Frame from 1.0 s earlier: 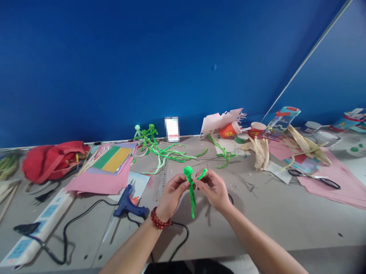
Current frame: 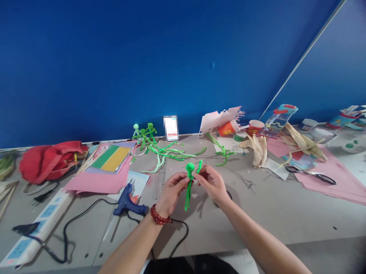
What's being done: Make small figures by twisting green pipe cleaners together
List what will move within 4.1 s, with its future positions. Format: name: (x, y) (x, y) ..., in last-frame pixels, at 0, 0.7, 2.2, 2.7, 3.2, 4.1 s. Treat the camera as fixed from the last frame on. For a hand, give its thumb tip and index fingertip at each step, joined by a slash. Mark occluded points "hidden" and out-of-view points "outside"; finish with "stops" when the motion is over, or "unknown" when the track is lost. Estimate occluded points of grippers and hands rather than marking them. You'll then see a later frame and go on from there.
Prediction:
green pipe cleaner figure: (190, 178) (190, 180) (192, 204) (190, 184) (193, 192) (191, 186)
left hand: (190, 179)/(188, 178) (190, 181)/(187, 180) (200, 195)/(198, 192) (191, 182)/(189, 182) (191, 194)/(191, 196) (192, 183)/(190, 187)
right hand: (195, 174)/(198, 178) (195, 175)/(198, 179) (188, 192)/(187, 194) (205, 196)/(197, 197) (199, 186)/(202, 189) (199, 189)/(192, 189)

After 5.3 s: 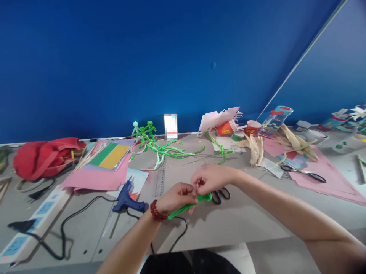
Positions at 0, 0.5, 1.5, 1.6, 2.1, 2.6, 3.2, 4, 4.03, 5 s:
green pipe cleaner figure: (197, 200) (192, 182) (189, 184) (189, 185) (188, 191) (189, 190) (191, 186) (192, 187) (192, 187) (186, 173)
left hand: (201, 201)/(194, 203) (193, 181)/(192, 185) (189, 185)/(190, 186) (189, 187)/(189, 189) (187, 192)/(189, 199) (189, 190)/(191, 195) (191, 185)/(191, 190) (193, 187)/(193, 190) (193, 187)/(192, 190) (188, 177)/(186, 172)
right hand: (201, 193)/(200, 195) (197, 183)/(194, 183) (192, 182)/(189, 184) (192, 183)/(189, 186) (191, 189)/(190, 189) (192, 187)/(192, 188) (192, 183)/(192, 187) (191, 185)/(195, 185) (192, 185)/(195, 185) (189, 180)/(191, 177)

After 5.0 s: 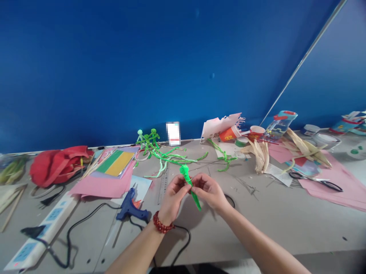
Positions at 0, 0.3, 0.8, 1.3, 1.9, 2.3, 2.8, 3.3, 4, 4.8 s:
green pipe cleaner figure: (188, 180) (188, 182) (190, 181) (189, 183) (183, 179) (179, 176) (180, 179) (191, 193) (193, 193) (185, 183)
long bright green pipe cleaner: hidden hidden hidden hidden hidden hidden (175, 161) (168, 162) (176, 170) (176, 170)
left hand: (190, 185)/(189, 180) (190, 188)/(190, 179) (189, 182)/(189, 181) (190, 181)/(188, 182) (187, 178)/(184, 183) (182, 174)/(181, 179) (182, 177)/(181, 180) (194, 192)/(192, 196) (196, 193)/(192, 199) (187, 182)/(187, 187)
right hand: (191, 188)/(193, 185) (195, 188)/(195, 183) (197, 190)/(194, 185) (199, 192)/(193, 193) (196, 185)/(194, 183) (197, 177)/(195, 184) (199, 176)/(199, 185) (178, 163)/(177, 166) (181, 152)/(182, 155) (183, 155)/(182, 156)

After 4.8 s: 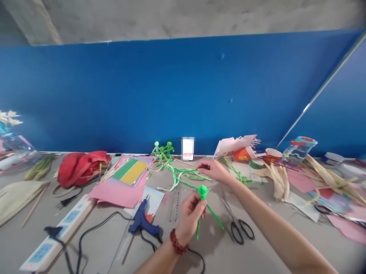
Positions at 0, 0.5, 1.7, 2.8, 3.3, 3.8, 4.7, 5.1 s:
green pipe cleaner figure: (202, 200) (206, 202) (206, 201) (206, 201) (206, 200) (212, 206) (230, 236) (226, 227)
short green pipe cleaner: (192, 170) (204, 196) (213, 197) (218, 196) (221, 197) (222, 192) (188, 185) (214, 179)
long bright green pipe cleaner: (191, 186) (191, 186) (191, 186) (191, 186) (191, 186) (191, 186) (191, 186) (197, 175)
left hand: (205, 200)/(204, 205) (210, 202)/(205, 203) (210, 201)/(208, 206) (209, 201)/(206, 202) (207, 199)/(206, 200) (213, 208)/(209, 207) (230, 244)/(224, 236) (225, 231)/(220, 225)
right hand: (199, 170)/(197, 171) (216, 196)/(214, 198) (214, 196)/(212, 197) (214, 197)/(212, 197) (214, 198)/(213, 199) (217, 194)/(215, 195) (191, 185)/(190, 184) (209, 168)/(206, 171)

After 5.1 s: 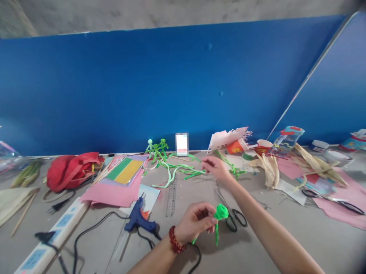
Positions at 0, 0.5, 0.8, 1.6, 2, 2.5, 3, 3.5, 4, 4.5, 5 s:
green pipe cleaner figure: (218, 218) (222, 222) (223, 225) (215, 210) (195, 189) (172, 175) (163, 171) (163, 171) (183, 182) (201, 186) (200, 188)
long bright green pipe cleaner: (190, 170) (199, 187) (199, 187) (199, 187) (199, 187) (199, 187) (199, 187) (199, 187) (198, 179) (206, 185) (202, 185)
darker green pipe cleaner: (207, 171) (207, 171) (205, 171) (203, 154) (207, 196) (200, 185) (205, 181) (206, 162) stops
left hand: (218, 221)/(213, 216) (222, 225)/(217, 222) (223, 228)/(217, 224) (214, 213)/(211, 210) (196, 189)/(196, 191) (173, 177)/(172, 177) (163, 171)/(164, 171) (164, 172)/(161, 173) (185, 186)/(182, 183) (204, 189)/(201, 187) (202, 192)/(199, 189)
right hand: (202, 163)/(200, 165) (208, 180)/(207, 182) (211, 170)/(206, 172) (208, 162)/(208, 162) (207, 196)/(208, 199) (221, 199)/(221, 202) (232, 183)/(229, 186) (204, 178)/(201, 177) (200, 176)/(198, 178) (208, 186)/(207, 189) (207, 188)/(203, 189)

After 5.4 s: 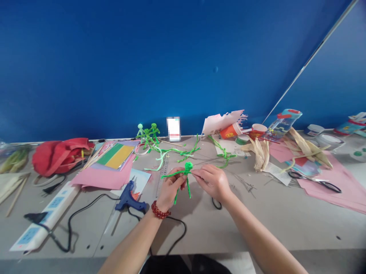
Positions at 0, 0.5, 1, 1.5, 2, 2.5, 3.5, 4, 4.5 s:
green pipe cleaner figure: (187, 174) (186, 174) (186, 176) (185, 177) (188, 176) (189, 175) (188, 181) (195, 186) (181, 183)
long bright green pipe cleaner: (184, 172) (185, 173) (184, 174) (184, 175) (185, 174) (188, 173) (188, 177) (192, 184) (174, 178)
left hand: (188, 176)/(186, 174) (185, 173)/(185, 173) (183, 173)/(182, 172) (184, 173)/(183, 173) (187, 176)/(186, 172) (189, 176)/(189, 174) (188, 178)/(189, 179) (198, 185)/(199, 189) (185, 174)/(182, 174)
right hand: (196, 174)/(190, 175) (195, 174)/(191, 177) (193, 175)/(190, 177) (191, 175)/(192, 179) (194, 175)/(192, 178) (193, 176)/(192, 181) (195, 178)/(197, 178) (195, 178)/(197, 177) (189, 177)/(186, 177)

